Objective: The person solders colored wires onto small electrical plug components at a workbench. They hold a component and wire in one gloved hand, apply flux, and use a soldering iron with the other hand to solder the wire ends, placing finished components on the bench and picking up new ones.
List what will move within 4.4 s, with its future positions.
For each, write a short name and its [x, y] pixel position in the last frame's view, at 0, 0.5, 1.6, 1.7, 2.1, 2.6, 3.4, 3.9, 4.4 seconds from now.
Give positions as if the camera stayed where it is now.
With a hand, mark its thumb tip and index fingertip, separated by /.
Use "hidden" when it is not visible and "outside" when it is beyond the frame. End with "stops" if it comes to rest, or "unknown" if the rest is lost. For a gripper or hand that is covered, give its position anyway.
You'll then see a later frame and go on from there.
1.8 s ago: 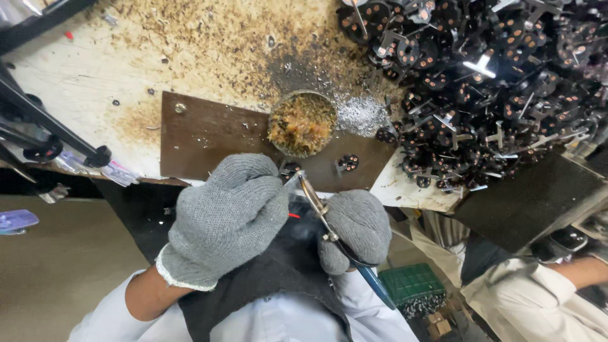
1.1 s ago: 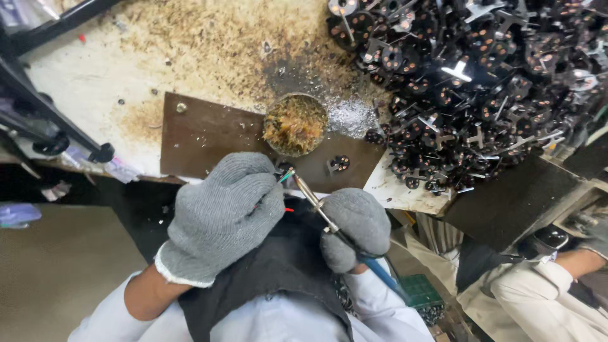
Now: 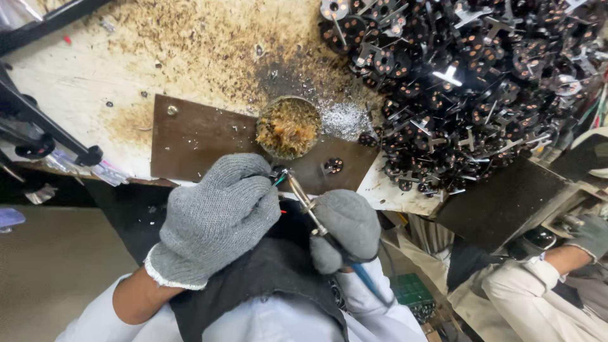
blue-handled soldering iron: [331, 239] [334, 236] [354, 228] [351, 232] [370, 227] [336, 230] [326, 218] [302, 205] [293, 207]
black cable with red and green wires: [275, 192] [273, 192] [277, 194] [278, 184] [271, 191] [284, 235] [257, 206] [268, 181] [266, 173]
round black plug component: [279, 174] [278, 173] [282, 174] [282, 173] [281, 172] [283, 215] [268, 204] [286, 185] [282, 187]
left hand: [273, 197]/[268, 186] [275, 196]/[271, 185] [279, 196]/[271, 191] [274, 199]/[268, 191] [275, 210]/[267, 193] [278, 247]/[278, 236] [262, 209]/[257, 207] [258, 184]/[265, 177] [259, 181]/[259, 175]
right hand: [300, 242]/[306, 211] [318, 238]/[323, 210] [297, 215]/[308, 197] [291, 217]/[302, 199] [350, 237]/[360, 215] [296, 242]/[339, 216] [315, 206]/[307, 188] [265, 185]/[282, 186] [268, 185]/[284, 191]

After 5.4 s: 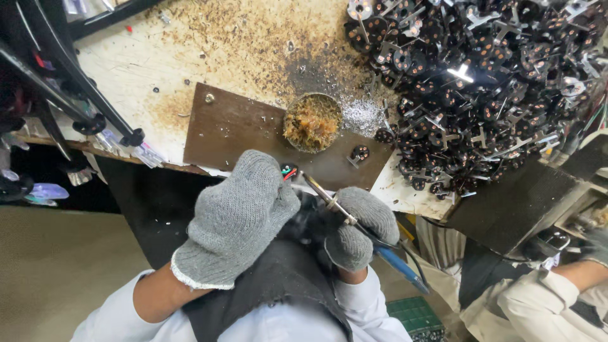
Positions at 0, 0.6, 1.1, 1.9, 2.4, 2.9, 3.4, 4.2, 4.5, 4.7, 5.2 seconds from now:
blue-handled soldering iron: [361, 230] [340, 241] [366, 221] [340, 233] [348, 237] [345, 235] [356, 232] [476, 303] [373, 215] [369, 189] [366, 183]
round black plug component: [359, 153] [359, 153] [359, 153] [359, 153] [359, 153] [359, 153] [359, 153] [359, 153] [359, 153] [359, 154] [318, 162]
right hand: [331, 210]/[333, 204] [319, 235]/[328, 215] [343, 218]/[338, 209] [324, 229]/[327, 206] [323, 228]/[326, 218] [326, 228]/[330, 208] [330, 221]/[328, 209] [460, 281]/[443, 249] [372, 210]/[358, 191] [342, 180]/[348, 165] [355, 160]/[361, 152]

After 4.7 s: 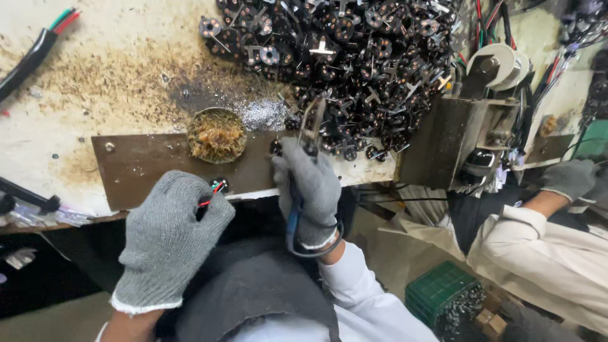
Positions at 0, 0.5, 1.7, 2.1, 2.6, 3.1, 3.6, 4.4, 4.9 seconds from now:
blue-handled soldering iron: [302, 176] [304, 172] [282, 174] [285, 168] [289, 184] [293, 189] [334, 213] [299, 211] [302, 204]
black cable with red and green wires: [210, 197] [211, 192] [210, 189] [209, 192] [127, 276] hidden hidden hidden hidden
round black plug component: [219, 185] [219, 182] hidden hidden [129, 233] hidden hidden hidden hidden
round black plug component: [277, 147] [229, 170] stops
round black plug component: hidden hidden [261, 151] [261, 149] [261, 157] [260, 161] [254, 166] stops
left hand: [227, 194]/[208, 191] [223, 195]/[206, 195] [221, 180]/[203, 189] [217, 177]/[196, 189] [108, 253]/[72, 237] unknown
right hand: [275, 176]/[275, 161] [286, 154]/[288, 146] [260, 156]/[272, 142] [260, 159]/[269, 142] [268, 170]/[266, 160] [275, 163]/[279, 150] [288, 170]/[304, 141] [276, 213]/[301, 180] [267, 217]/[288, 178]

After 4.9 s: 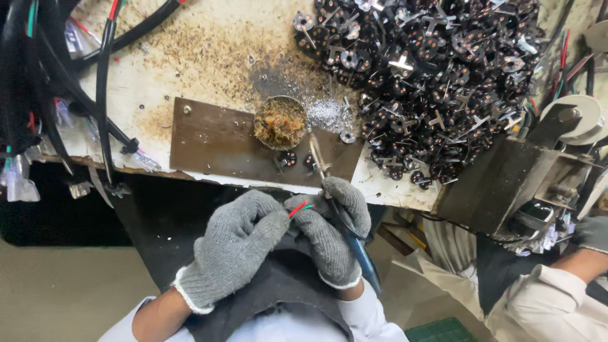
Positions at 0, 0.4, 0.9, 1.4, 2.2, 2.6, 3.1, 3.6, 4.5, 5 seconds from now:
blue-handled soldering iron: [340, 211] [341, 210] [367, 186] [320, 192] [348, 235] [337, 239] [337, 235] [341, 234] [328, 239] [340, 229]
black cable with red and green wires: [295, 211] [266, 217] [273, 205] [253, 163] [273, 187] [273, 183] [275, 181] stops
round black plug component: [288, 159] [288, 159] [288, 159] [288, 159] [288, 159] [271, 168] stops
left hand: [281, 218]/[282, 216] [252, 260]/[275, 232] [273, 208]/[269, 201] [263, 165]/[253, 171] [271, 199]/[263, 194] [272, 196]/[264, 190] [273, 195]/[266, 189] [274, 196]/[264, 191] [276, 199]/[264, 200] [277, 198]/[268, 195]
right hand: [304, 214]/[332, 183] [296, 223]/[325, 187] [316, 193]/[356, 171] [296, 177]/[311, 171] [321, 224]/[324, 212] [316, 232]/[318, 215] [317, 223]/[319, 208] [316, 212]/[314, 206] [312, 232]/[318, 211] [312, 227]/[316, 208]

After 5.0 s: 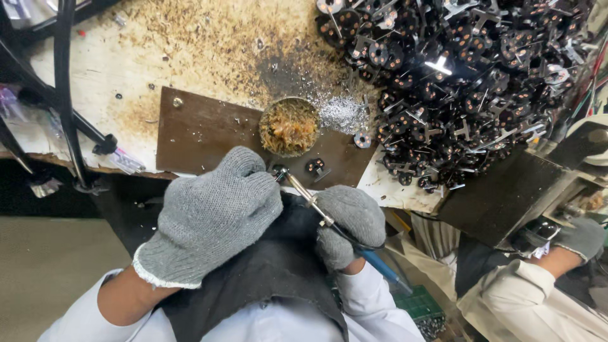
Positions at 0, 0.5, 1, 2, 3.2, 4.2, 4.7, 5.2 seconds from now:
blue-handled soldering iron: [340, 230] [331, 236] [331, 229] [342, 203] [347, 234] [338, 210] [345, 205] [352, 202]
black cable with red and green wires: [277, 178] [276, 179] [278, 173] [272, 169] [277, 177] [296, 218] [289, 211] [273, 155]
round black plug component: [278, 172] [277, 172] [279, 162] [273, 160] [281, 170] [291, 189] [287, 195] [288, 190]
round black plug component: [314, 166] [314, 166] [314, 166] [322, 162] [341, 147] stops
left hand: [277, 199]/[267, 195] [275, 197]/[264, 195] [279, 184]/[262, 185] [269, 182]/[258, 184] [281, 187]/[267, 191] [282, 230]/[281, 216] [285, 225]/[281, 216] [290, 173]/[273, 173]
right hand: [310, 226]/[316, 205] [314, 224]/[316, 206] [311, 215]/[311, 193] [328, 172]/[333, 158] [322, 197]/[307, 184] [294, 229]/[334, 209] [308, 203]/[339, 186] [316, 195]/[330, 198]

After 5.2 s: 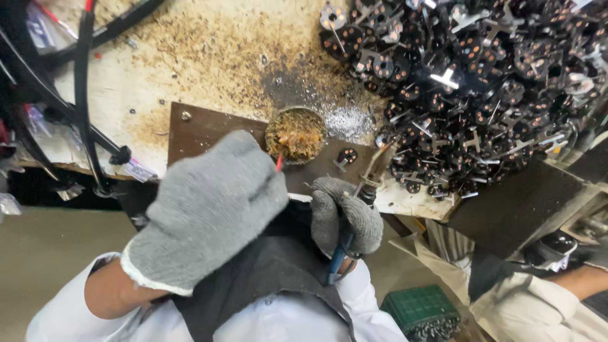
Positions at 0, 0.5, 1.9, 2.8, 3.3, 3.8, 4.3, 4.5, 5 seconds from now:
blue-handled soldering iron: [359, 209] [328, 217] [340, 247] [331, 240] [352, 241] [335, 241] [347, 231] [326, 238] [383, 222]
black cable with red and green wires: [278, 165] [281, 188] [285, 188] [284, 179] [285, 181] [286, 178] hidden hidden hidden
round black plug component: [295, 198] [296, 191] [284, 183] [284, 173] stops
left hand: [295, 183]/[278, 183] [272, 203]/[270, 192] [282, 211]/[274, 195] [287, 201]/[275, 190] [287, 208]/[277, 194] [284, 203]/[278, 185] [285, 197]/[280, 179] [286, 194]/[279, 178] [283, 189]/[276, 179]
right hand: [323, 201]/[337, 205] [295, 204]/[302, 185] [319, 230]/[320, 220] [319, 222]/[320, 208] [326, 211]/[326, 208] [319, 238]/[322, 219] [317, 224]/[319, 208] [317, 223]/[319, 205] [374, 213]/[385, 189]

